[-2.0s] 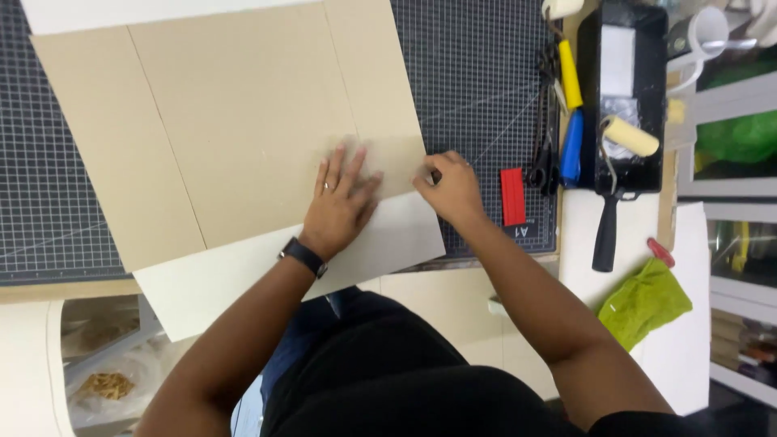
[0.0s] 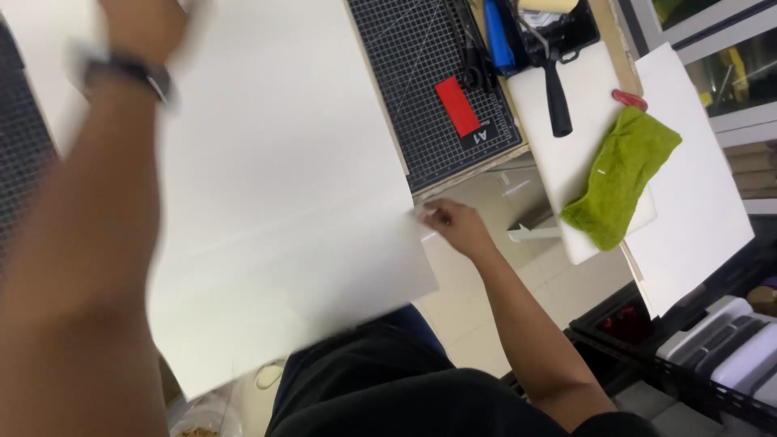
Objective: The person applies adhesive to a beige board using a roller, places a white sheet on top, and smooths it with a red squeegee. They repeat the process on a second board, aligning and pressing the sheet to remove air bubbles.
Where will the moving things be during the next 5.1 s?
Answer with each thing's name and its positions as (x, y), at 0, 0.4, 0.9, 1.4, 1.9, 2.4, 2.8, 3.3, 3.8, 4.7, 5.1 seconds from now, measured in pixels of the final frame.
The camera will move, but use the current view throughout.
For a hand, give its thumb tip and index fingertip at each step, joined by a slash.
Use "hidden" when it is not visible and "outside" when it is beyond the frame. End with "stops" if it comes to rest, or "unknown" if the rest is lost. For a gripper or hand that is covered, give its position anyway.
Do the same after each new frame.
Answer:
red squeegee: (456, 107) (452, 97) (342, 171) outside (322, 23) outside (284, 3) (306, 4) (319, 1) (309, 163) (323, 166)
left hand: (237, 51)/(208, 6) (299, 143)/(273, 106) (292, 109)/(263, 76) (293, 111)/(266, 75) (292, 111)/(272, 75) (291, 110)/(271, 73) (291, 109)/(270, 73) (285, 111)/(270, 78) (275, 119)/(265, 84) (302, 160)/(286, 129) (299, 163)/(288, 130)
right hand: (423, 213)/(427, 208) (447, 111)/(468, 97) (356, 167)/(339, 155) outside (347, 29)/(326, 12) outside (299, 4)/outside (319, 16)/outside (325, 25)/outside (328, 168)/(328, 138) (342, 183)/(339, 154)

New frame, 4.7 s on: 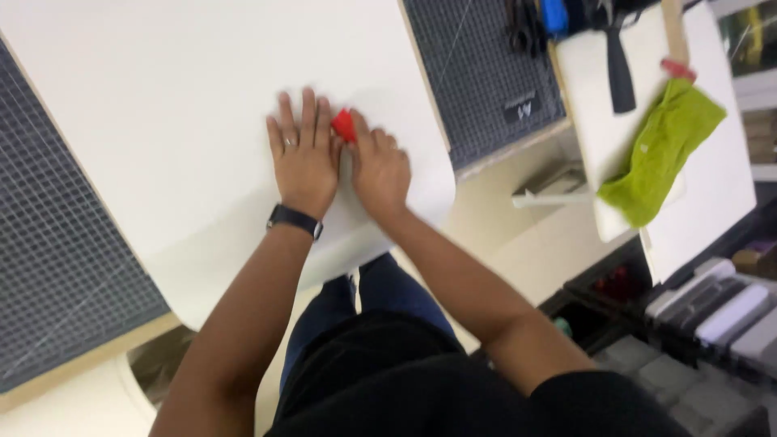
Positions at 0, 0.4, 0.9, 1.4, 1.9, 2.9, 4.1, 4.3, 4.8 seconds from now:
red squeegee: (344, 125) (360, 129) (409, 131) (377, 141) (436, 164) (375, 101) (400, 119) (403, 122) outside
left hand: (340, 123)/(322, 86) (337, 126)/(325, 87) (328, 129)/(328, 92) (332, 119)/(327, 93) (355, 106)/(353, 78) (355, 107)/(356, 77) (358, 107)/(352, 73) (356, 107)/(350, 75) (340, 110)/(331, 78)
right hand: (365, 131)/(366, 97) (381, 149)/(380, 116) (413, 151)/(422, 119) (397, 161)/(392, 130) (465, 157)/(442, 155) (395, 108)/(381, 91) unknown

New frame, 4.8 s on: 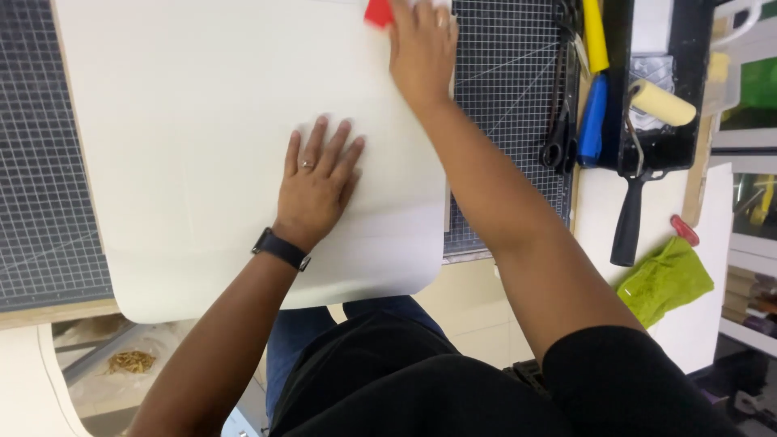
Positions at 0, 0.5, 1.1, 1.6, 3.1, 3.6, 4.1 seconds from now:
red squeegee: (379, 12) (287, 36) outside (199, 71) (90, 30) (115, 182) (128, 227)
left hand: (354, 168)/(357, 137) (269, 228)/(241, 186) (221, 286)/(209, 241) (226, 300)/(219, 251) (211, 300)/(200, 253) (222, 297)/(221, 262) (190, 310)/(177, 275)
right hand: (395, 31)/(396, 11) (311, 58)/(300, 33) outside (220, 103)/(213, 79) (110, 29)/outside (139, 190)/(120, 169) (147, 234)/(137, 213)

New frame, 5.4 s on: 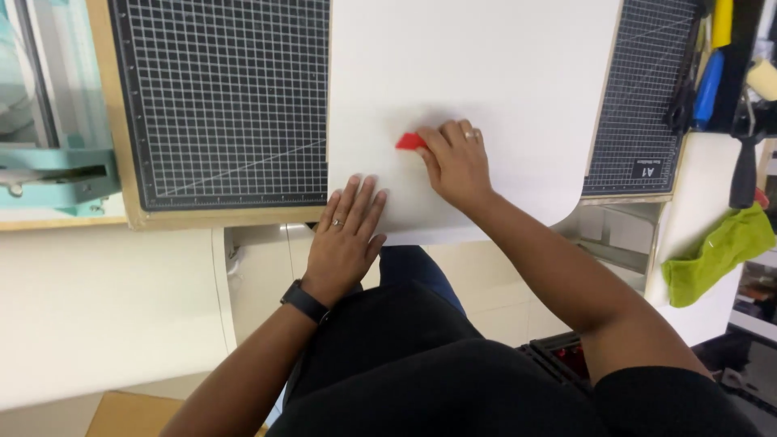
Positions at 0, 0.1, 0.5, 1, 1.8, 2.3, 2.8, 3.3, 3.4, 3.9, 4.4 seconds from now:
red squeegee: (410, 142) (414, 108) (408, 129) (365, 90) (355, 163) (396, 151) outside outside outside outside outside
left hand: (385, 237)/(387, 196) (385, 239)/(387, 197) (384, 237)/(387, 196) (385, 237)/(387, 196) (382, 235)/(384, 200) (392, 205)/(392, 172) (392, 202)/(388, 169) (401, 184)/(394, 154) (401, 181)/(394, 152) (431, 46)/(425, 5) (434, 22)/outside
right hand: (419, 147)/(421, 132) (421, 122)/(424, 107) (417, 147)/(419, 131) (376, 111)/(380, 93) (367, 172)/(364, 155) (406, 153)/(405, 136) outside outside outside outside outside

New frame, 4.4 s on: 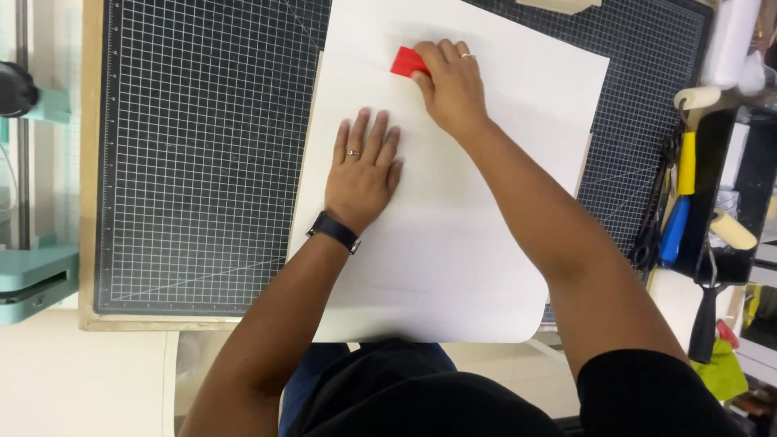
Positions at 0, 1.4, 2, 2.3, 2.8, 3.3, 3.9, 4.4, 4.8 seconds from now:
red squeegee: (408, 63) (403, 51) (328, 107) (328, 142) (301, 261) (298, 253) (316, 277) (362, 232) (363, 242)
left hand: (401, 160)/(397, 129) (349, 296)/(351, 256) (331, 324)/(331, 284) (333, 327)/(332, 285) (331, 334)/(328, 293) (327, 340)/(325, 299) (323, 345)/(320, 306) (346, 310)/(344, 276) (330, 308)/(330, 275)
right hand: (415, 71)/(415, 57) (403, 70)/(423, 40) (345, 130)/(342, 102) (342, 158)/(338, 139) (319, 261)/(305, 235) (311, 262)/(303, 238) (327, 289)/(321, 270) (371, 240)/(368, 223) unknown

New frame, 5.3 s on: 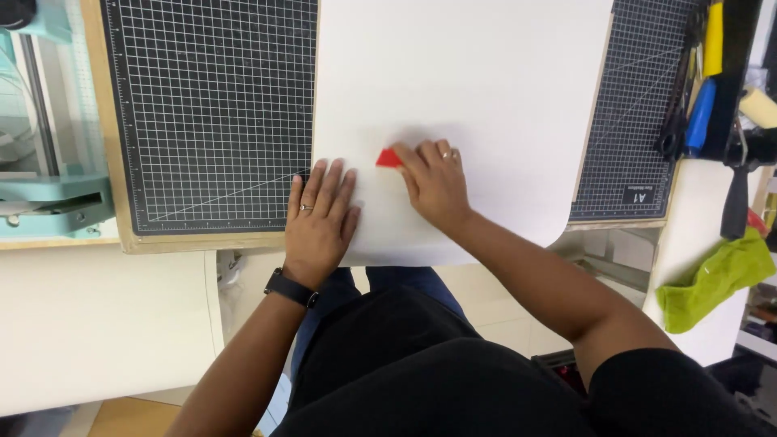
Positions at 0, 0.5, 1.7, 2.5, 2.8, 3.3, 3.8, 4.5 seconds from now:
red squeegee: (388, 158) (390, 169) hidden (403, 102) (393, 161) (384, 116) (358, 109) outside

